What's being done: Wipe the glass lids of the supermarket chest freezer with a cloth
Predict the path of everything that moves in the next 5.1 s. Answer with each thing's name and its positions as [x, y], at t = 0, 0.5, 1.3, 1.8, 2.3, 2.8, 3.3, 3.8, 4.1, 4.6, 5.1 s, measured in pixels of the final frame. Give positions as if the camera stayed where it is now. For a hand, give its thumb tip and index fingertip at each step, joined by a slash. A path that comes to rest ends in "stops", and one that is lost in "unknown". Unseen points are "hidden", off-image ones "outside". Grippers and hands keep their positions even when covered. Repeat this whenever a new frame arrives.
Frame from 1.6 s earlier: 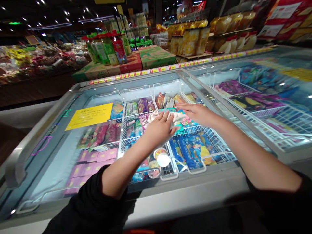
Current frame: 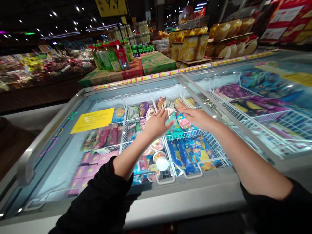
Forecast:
white cloth: [159, 112] [162, 120] [168, 122] [175, 138] [189, 161] [195, 191] [181, 182] [159, 156] [160, 134] [156, 117] [155, 112]
left hand: [173, 120]/[167, 111] [178, 126]/[173, 115] [174, 130]/[178, 121] [177, 147]/[187, 139] [185, 170]/[201, 165] [182, 188]/[202, 182] [177, 199]/[191, 185] [161, 171]/[174, 161] [169, 145]/[174, 135] [167, 126]/[170, 119] [164, 119]/[167, 112]
right hand: [182, 114]/[173, 110] [190, 112]/[181, 107] [188, 114]/[179, 110] [181, 121]/[170, 117] [184, 135]/[171, 130] [202, 168]/[187, 150] [200, 165]/[185, 148] [182, 155]/[167, 141] [175, 125]/[164, 117] [173, 112]/[164, 105] [173, 113]/[162, 105]

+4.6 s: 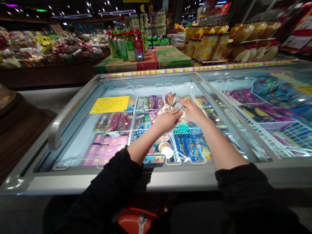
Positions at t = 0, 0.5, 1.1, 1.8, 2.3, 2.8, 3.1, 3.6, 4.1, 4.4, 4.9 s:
white cloth: [168, 109] [167, 104] [166, 101] [161, 104] [165, 100] [164, 98] [166, 100] [166, 102] [165, 100] [160, 98] [158, 97]
left hand: [178, 119]/[181, 112] [176, 112]/[179, 106] [175, 109]/[178, 102] [166, 110]/[167, 102] [169, 106]/[171, 100] [171, 105]/[172, 99] [176, 107]/[178, 100] [175, 108]/[179, 102] [174, 107]/[177, 101] [165, 103]/[165, 97] [163, 102]/[162, 96]
right hand: [184, 107]/[176, 100] [184, 107]/[175, 99] [183, 105]/[175, 94] [176, 110]/[175, 100] [178, 108]/[178, 99] stops

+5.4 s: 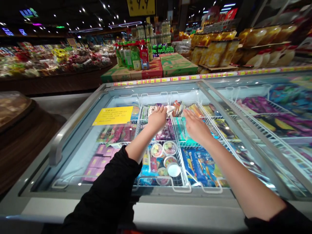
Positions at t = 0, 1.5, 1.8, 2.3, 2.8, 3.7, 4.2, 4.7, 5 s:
white cloth: [161, 109] [154, 115] [149, 122] [143, 122] [138, 119] [140, 116] [135, 119] [120, 124] [122, 115]
left hand: [166, 115]/[167, 109] [122, 127]/[128, 117] [119, 131]/[126, 121] [110, 131]/[118, 122] [106, 132]/[115, 121] [110, 131]/[117, 121] [109, 129]/[115, 120] [100, 126]/[106, 115] [100, 127]/[106, 115]
right hand: [187, 121]/[182, 110] [150, 120]/[150, 111] [149, 126]/[146, 119] [143, 127]/[140, 120] [136, 125]/[135, 118] [137, 120]/[137, 114] [134, 124]/[132, 118] [121, 128]/[119, 122] [121, 120]/[121, 113]

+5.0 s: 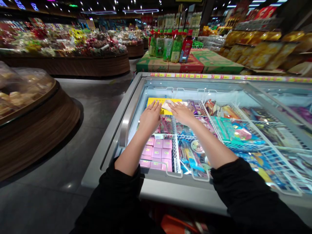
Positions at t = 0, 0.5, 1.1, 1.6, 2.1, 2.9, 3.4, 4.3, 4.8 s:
white cloth: [171, 106] [171, 107] [165, 108] [161, 107] [153, 112] [149, 106] [141, 103] [137, 94] [139, 92]
left hand: [156, 115]/[161, 104] [154, 112]/[157, 103] [135, 108]/[137, 98] [135, 109]/[140, 100] [134, 109]/[139, 100] [135, 109]/[141, 100] [128, 102]/[131, 93] [130, 104]/[135, 95] [135, 101]/[136, 92]
right hand: [171, 110]/[168, 104] [174, 112]/[169, 106] [168, 113]/[160, 108] [159, 110]/[156, 106] [154, 114]/[148, 110] [146, 113]/[141, 109] [142, 106]/[133, 100] [142, 98]/[133, 92] [141, 95]/[135, 88]

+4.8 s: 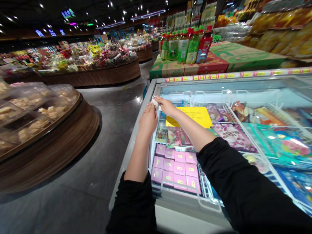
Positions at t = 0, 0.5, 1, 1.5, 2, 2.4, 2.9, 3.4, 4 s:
white cloth: [156, 101] [156, 97] [156, 103] [155, 98] [166, 115] [166, 112] [170, 114] [168, 116] [170, 118]
left hand: [154, 113]/[154, 104] [154, 113]/[155, 106] [155, 114]/[157, 107] [155, 114]/[157, 106] [155, 114]/[157, 107] [157, 114]/[161, 108] [158, 115]/[163, 111] [157, 115]/[161, 110] [157, 115]/[160, 110]
right hand: [159, 105]/[152, 98] [158, 101]/[156, 93] [157, 105]/[154, 98] [159, 102]/[154, 94] [167, 122]/[159, 118] [165, 119]/[160, 115] [166, 124]/[162, 120] [168, 123]/[162, 117] [172, 125]/[165, 119]

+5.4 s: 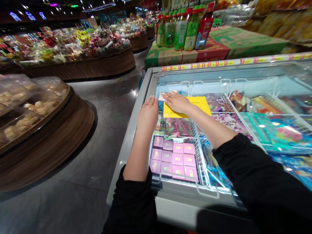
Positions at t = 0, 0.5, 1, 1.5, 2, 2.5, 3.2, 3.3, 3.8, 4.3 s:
white cloth: [166, 97] [173, 96] [176, 99] [174, 105] [176, 110] [181, 111] [184, 109] [185, 115] [192, 115] [196, 114]
left hand: [153, 107]/[158, 99] [154, 108]/[160, 100] [156, 110]/[164, 102] [156, 110]/[165, 103] [156, 111]/[165, 103] [157, 111]/[165, 104] [164, 116]/[173, 107] [164, 116]/[173, 107] [168, 117]/[176, 109] [172, 120]/[179, 111]
right hand: [165, 101]/[161, 96] [172, 101]/[168, 96] [176, 104]/[171, 100] [174, 110]/[168, 105] [176, 115]/[169, 110] [182, 117]/[174, 111] [184, 117]/[176, 110] [188, 121]/[178, 114] [195, 122]/[185, 114] [199, 121]/[188, 112]

